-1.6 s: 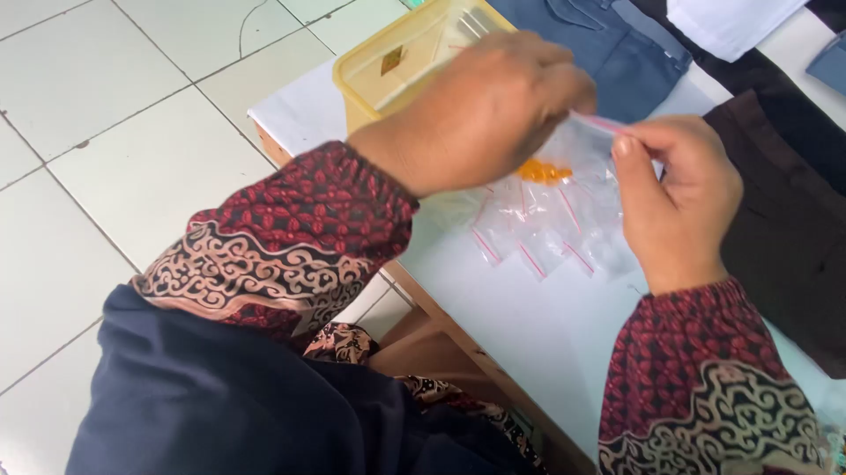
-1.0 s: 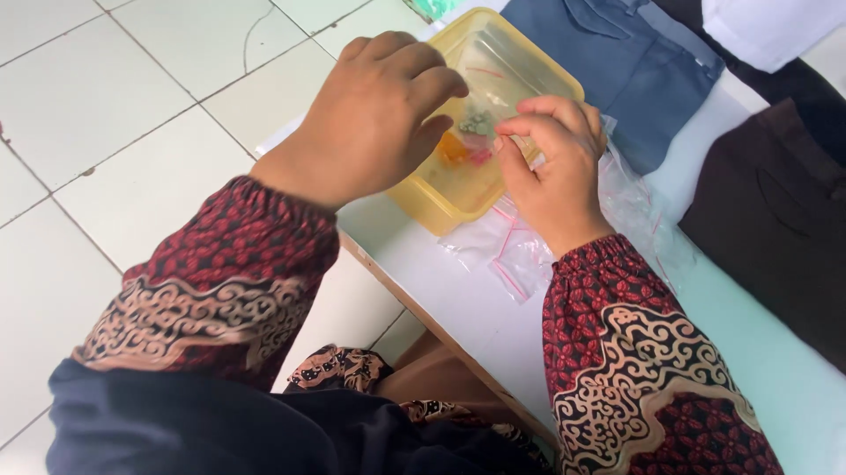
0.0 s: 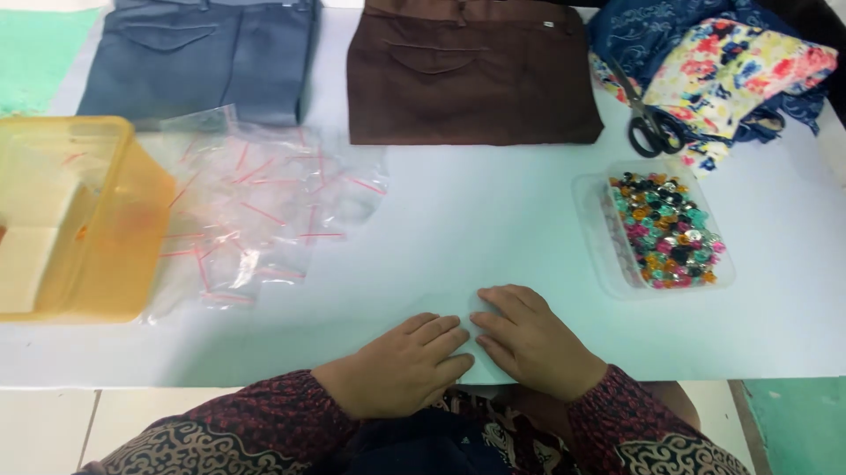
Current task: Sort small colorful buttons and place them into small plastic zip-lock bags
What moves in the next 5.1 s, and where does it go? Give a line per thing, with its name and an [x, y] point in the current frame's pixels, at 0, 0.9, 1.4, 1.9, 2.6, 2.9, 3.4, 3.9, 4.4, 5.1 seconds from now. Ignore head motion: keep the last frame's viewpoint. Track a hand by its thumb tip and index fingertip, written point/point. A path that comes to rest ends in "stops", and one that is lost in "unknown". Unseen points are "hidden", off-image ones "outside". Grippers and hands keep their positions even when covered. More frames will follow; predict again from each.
black button: hidden hidden hidden hidden hidden hidden [722, 248] [620, 264] [519, 279] hidden
left hand: [455, 377]/[463, 363] [592, 347]/[607, 336] [582, 334]/[598, 318] [580, 335]/[594, 321] [599, 321]/[604, 314] [666, 236]/[663, 231] [673, 245]/[664, 247] [673, 231]/[666, 231] [513, 284]/[511, 274] [633, 240]/[629, 238]
right hand: [477, 338]/[473, 317] [632, 326]/[632, 311] [660, 265]/[661, 237] [697, 259]/[692, 237] [679, 249]/[670, 233] [719, 232]/[712, 218] [724, 239]/[743, 233] [740, 236]/[744, 243] [531, 280]/[530, 280] [649, 259]/[649, 242]

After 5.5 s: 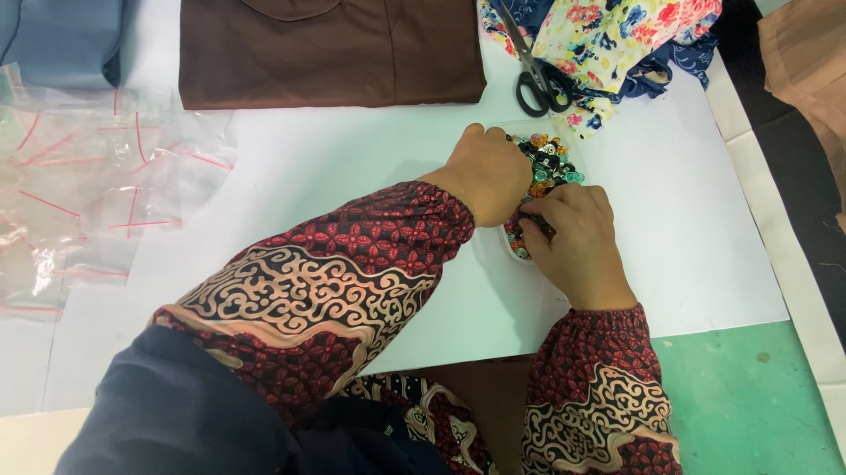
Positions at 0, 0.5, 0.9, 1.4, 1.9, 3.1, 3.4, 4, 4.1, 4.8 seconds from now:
black button: hidden hidden hidden [459, 213] [367, 242] hidden hidden [369, 253] stops
black button: hidden hidden hidden hidden hidden hidden hidden [388, 197] [373, 204] [370, 242]
black button: hidden hidden hidden hidden hidden hidden hidden [405, 210] [398, 212] [382, 253]
left hand: [500, 185]/[495, 198] [510, 192]/[509, 199] [511, 193]/[511, 201] [453, 216]/[459, 209] [363, 246]/[366, 239] [523, 164]/[522, 159] [521, 172]/[523, 163] [388, 203]/[389, 195] [372, 210]/[369, 202] [389, 205]/[391, 192]
right hand: [526, 222]/[525, 210] [550, 212]/[545, 204] [553, 212]/[548, 205] [549, 225]/[546, 221] [394, 238]/[387, 232] [531, 180]/[539, 173] [537, 181]/[542, 172] [410, 209]/[408, 204] [399, 212]/[399, 210] [451, 185]/[444, 171]

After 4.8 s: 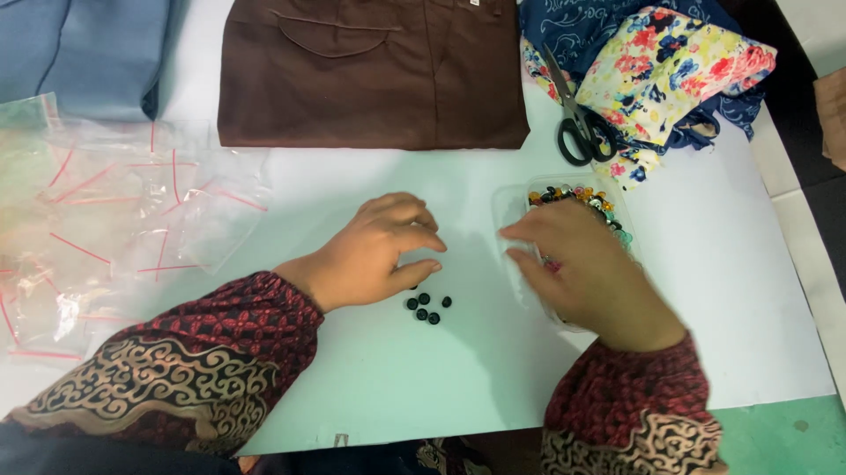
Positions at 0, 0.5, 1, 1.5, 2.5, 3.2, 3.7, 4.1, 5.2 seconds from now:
black button: hidden hidden hidden [515, 223] [391, 271] stops
black button: hidden hidden hidden [601, 223] hidden [432, 273] stops
left hand: [439, 266]/[441, 252] [595, 206]/[594, 202] [587, 208]/[588, 210] [513, 227]/[515, 224] [379, 274]/[405, 268] [398, 305]/[410, 266] stops
right hand: [510, 254]/[502, 237] [631, 210]/[617, 206] [608, 227]/[604, 211] [607, 223]/[606, 216] [435, 292]/[412, 283] [446, 298]/[420, 268] [443, 297]/[426, 277] [440, 306]/[421, 298] [428, 317]/[396, 310]

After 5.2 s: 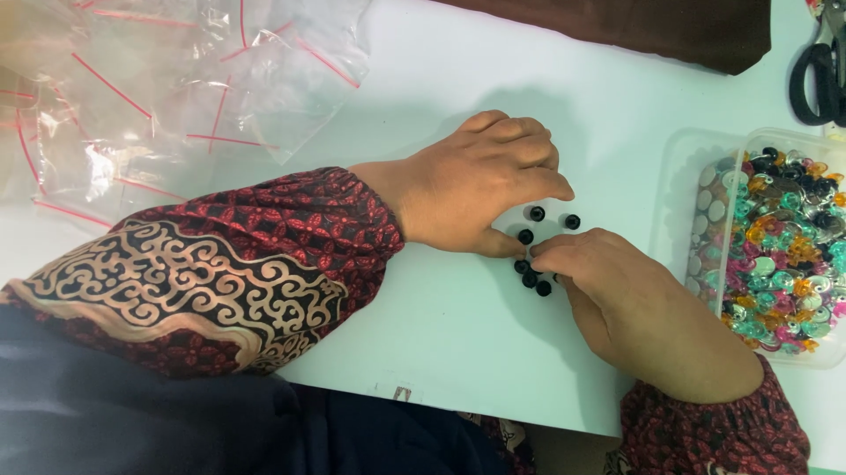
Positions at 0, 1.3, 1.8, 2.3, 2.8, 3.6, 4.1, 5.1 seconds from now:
black button: hidden hidden hidden [725, 202] [512, 205] [518, 209] [517, 215] [511, 208]
black button: hidden hidden hidden hidden [577, 189] [560, 202] [542, 212] [542, 212]
left hand: [524, 256]/[563, 201] [817, 163]/[843, 160] [810, 159]/[794, 181] [719, 212]/[710, 204] [509, 209]/[511, 201] [509, 210]/[533, 206] [508, 218]/[535, 207] [407, 143]/[401, 128]
right hand: [568, 281]/[536, 265] outside outside/[833, 192] outside [586, 192]/[569, 188] [584, 212]/[542, 177] [563, 213]/[533, 179] [506, 170]/[491, 164]

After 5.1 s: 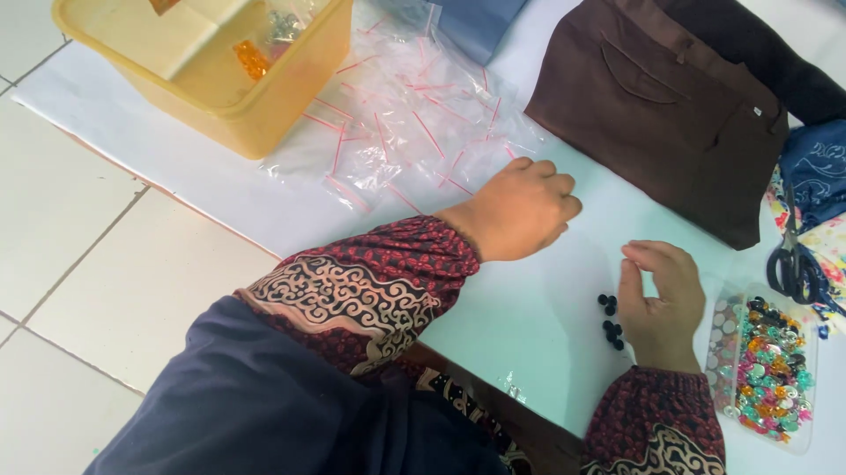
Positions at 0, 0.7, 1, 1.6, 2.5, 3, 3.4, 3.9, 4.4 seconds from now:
small clear zip bag with red seal: hidden hidden [736, 124] outside outside outside outside outside [614, 270]
left hand: [560, 227]/[558, 216] [541, 164]/[551, 143] [719, 144]/[758, 34] outside outside outside outside outside [624, 297]/[642, 254]
right hand: [631, 259]/[625, 252] [521, 168]/[524, 146] [712, 205]/[733, 152] outside outside outside outside outside [662, 284]/[656, 268]

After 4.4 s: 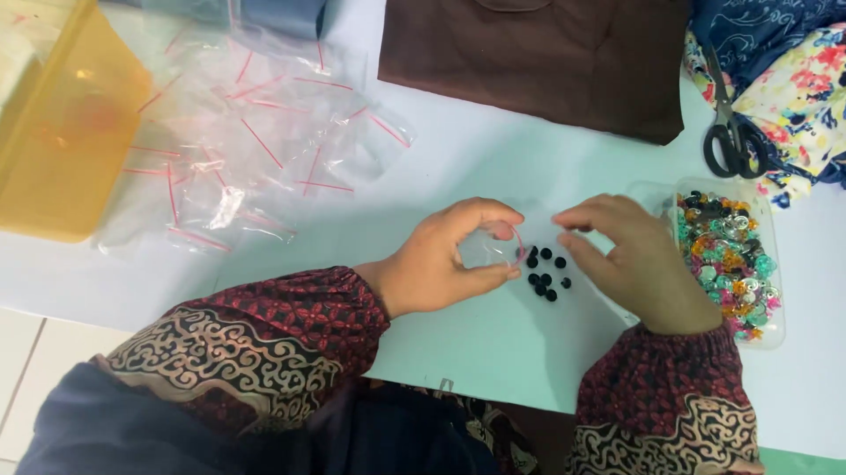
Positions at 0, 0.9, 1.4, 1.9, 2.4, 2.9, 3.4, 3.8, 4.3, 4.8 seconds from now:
small clear zip bag with red seal: [496, 248] [484, 240] [494, 258] [480, 223] [488, 230] [491, 243] [497, 258] [465, 178] [470, 195] [497, 263]
black button: [531, 261] [531, 261] [531, 261] [531, 261] [531, 261] [531, 261] [531, 261] [531, 261] [541, 248] hidden
black button: [534, 251] [534, 251] [534, 251] [534, 251] [538, 253] [550, 238] hidden hidden hidden hidden
black button: [522, 253] [522, 253] [522, 253] [522, 253] [530, 244] [539, 235] hidden hidden hidden hidden
black button: [546, 253] [548, 252] [527, 251] hidden hidden hidden hidden hidden hidden hidden
left hand: [516, 274]/[518, 221] [495, 264]/[510, 208] [505, 285]/[523, 228] [497, 255]/[505, 191] [501, 263]/[512, 194] [501, 272]/[517, 209] [505, 286]/[525, 229] [483, 204]/[483, 143] [485, 226]/[491, 169] [500, 296]/[525, 239]
right hand: [564, 239]/[556, 222] [553, 261]/[540, 249] [530, 265]/[539, 253] [561, 229]/[562, 209] [526, 262]/[514, 245] [543, 243]/[534, 225] [543, 256]/[540, 242] [564, 231]/[562, 214] [535, 253]/[527, 248] [561, 273]/[582, 249]

